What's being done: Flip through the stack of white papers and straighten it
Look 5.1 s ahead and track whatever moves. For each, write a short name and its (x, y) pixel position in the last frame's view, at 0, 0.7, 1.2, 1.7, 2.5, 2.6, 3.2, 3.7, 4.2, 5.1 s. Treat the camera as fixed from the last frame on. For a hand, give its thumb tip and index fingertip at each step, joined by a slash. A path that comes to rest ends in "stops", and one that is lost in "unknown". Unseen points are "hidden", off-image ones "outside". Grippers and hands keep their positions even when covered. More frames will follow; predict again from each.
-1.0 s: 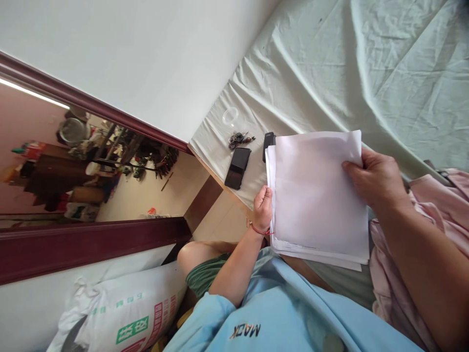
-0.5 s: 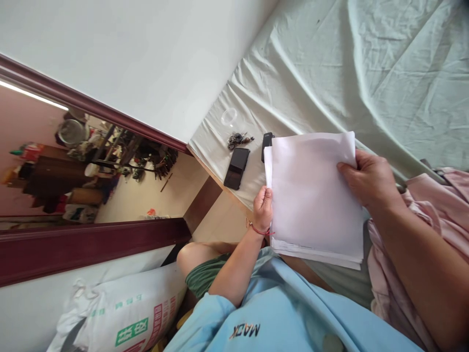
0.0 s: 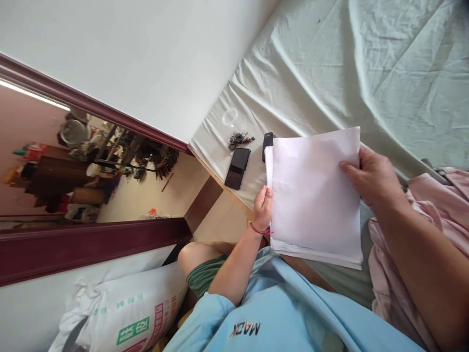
stack of white papers: (315, 197) (312, 201) (311, 203) (311, 202) (314, 199) (313, 200) (317, 208) (330, 217) (308, 216) (308, 219)
left hand: (272, 188)/(272, 198) (272, 188)/(273, 198) (272, 187)/(274, 197) (274, 188)/(274, 198) (273, 188)/(274, 198) (273, 188)/(273, 199) (279, 197)/(278, 205) (291, 206)/(292, 209) (271, 200)/(272, 208) (271, 202)/(274, 208)
right hand: (342, 164)/(338, 162) (340, 160)/(340, 160) (332, 165)/(333, 164) (334, 161)/(335, 160) (339, 159)/(346, 155) (338, 159)/(345, 156) (347, 155)/(355, 130) (332, 160)/(321, 151) (343, 155)/(342, 163) (285, 156)/(279, 158)

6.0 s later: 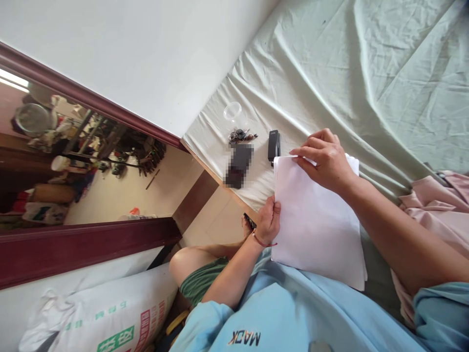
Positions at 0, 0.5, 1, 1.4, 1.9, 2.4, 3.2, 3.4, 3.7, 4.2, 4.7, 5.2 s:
stack of white papers: (318, 219) (318, 219) (319, 220) (320, 219) (320, 218) (320, 221) (323, 223) (325, 223) (325, 226) (307, 221) (304, 217) (304, 217)
left hand: (278, 203)/(281, 201) (278, 203)/(281, 201) (278, 203)/(280, 202) (278, 204)/(281, 206) (279, 205)/(280, 208) (281, 182)/(281, 185) (284, 174)/(281, 185) (285, 174)/(282, 185) (282, 176)/(281, 187) (273, 174)/(271, 178) (266, 170)/(267, 178) (273, 173)/(269, 177)
right hand: (295, 156)/(289, 159) (294, 157)/(287, 158) (295, 158)/(291, 161) (294, 157)/(290, 163) (292, 158)/(282, 158) (291, 162)/(280, 159) (288, 163)/(287, 164) (292, 160)/(291, 165) (289, 165)/(289, 173) (299, 162)/(297, 169) (304, 157)/(302, 166) (305, 157)/(302, 165)

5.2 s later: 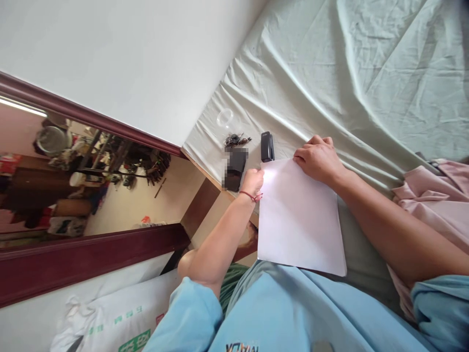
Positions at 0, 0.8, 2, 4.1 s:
stack of white papers: (300, 215) (305, 208) (312, 218) (300, 185)
right hand: (298, 156)/(296, 164) (316, 151)/(311, 154) (312, 157)/(309, 162) (316, 147)/(316, 148)

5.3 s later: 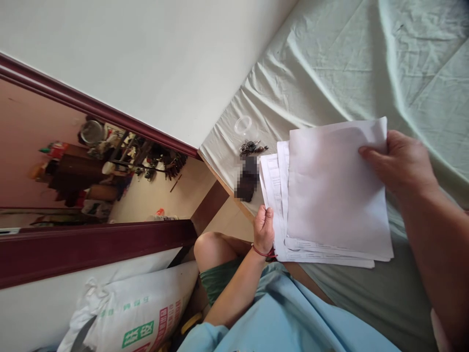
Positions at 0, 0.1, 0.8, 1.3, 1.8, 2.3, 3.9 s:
stack of white papers: (331, 193) (332, 193) (332, 208) (332, 199) (332, 196) (333, 196) (329, 199)
left hand: (270, 207)/(275, 210) (270, 207)/(275, 210) (277, 210)/(275, 207) (270, 209)/(270, 202) (271, 208)/(272, 202) (278, 210)/(275, 216) (270, 209)/(263, 198)
right hand: (363, 152)/(368, 152) (364, 153)/(372, 152) (340, 167)/(345, 163) (351, 159)/(348, 156) (350, 156)/(351, 154) (348, 160)/(347, 156) (344, 158)/(342, 154)

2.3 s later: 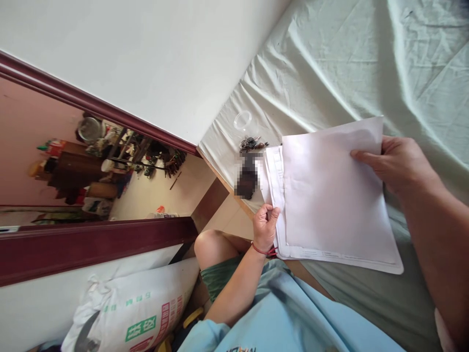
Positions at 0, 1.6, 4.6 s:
left hand: (278, 207)/(276, 214) (271, 206)/(264, 196) (275, 203)/(275, 217)

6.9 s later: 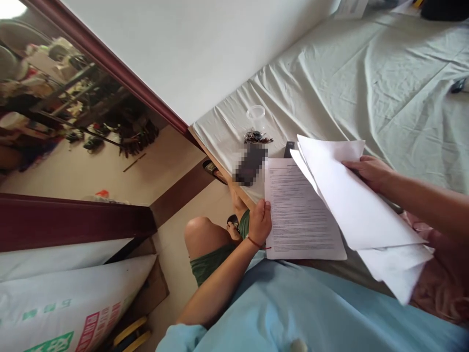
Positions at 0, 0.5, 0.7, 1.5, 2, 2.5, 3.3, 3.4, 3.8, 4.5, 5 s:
stack of white papers: (355, 205) (345, 210) (342, 204) (354, 196) (366, 202) (345, 193) (345, 193) (345, 193) (345, 194) (356, 196) (350, 193)
printed white paper sheets: (299, 212) (291, 212) (287, 211) (292, 210) (303, 209) (289, 209) (288, 209) (288, 209) (287, 208) (298, 208) (291, 209)
left hand: (270, 199)/(268, 212) (267, 202)/(265, 217) (266, 204)/(267, 211) (269, 206)/(273, 206) (272, 207)/(276, 209) (274, 208)/(278, 210) (274, 209)/(279, 211) (274, 209)/(279, 211) (272, 207)/(274, 206) (270, 209)/(275, 209) (270, 207)/(273, 205)
right hand: (341, 166)/(342, 163) (345, 173)/(346, 171) (348, 170)/(351, 166) (360, 168)/(365, 161) (360, 167)/(366, 161) (360, 168)/(365, 162) (361, 168)/(368, 163) (361, 168)/(367, 163) (360, 169)/(370, 165) stops

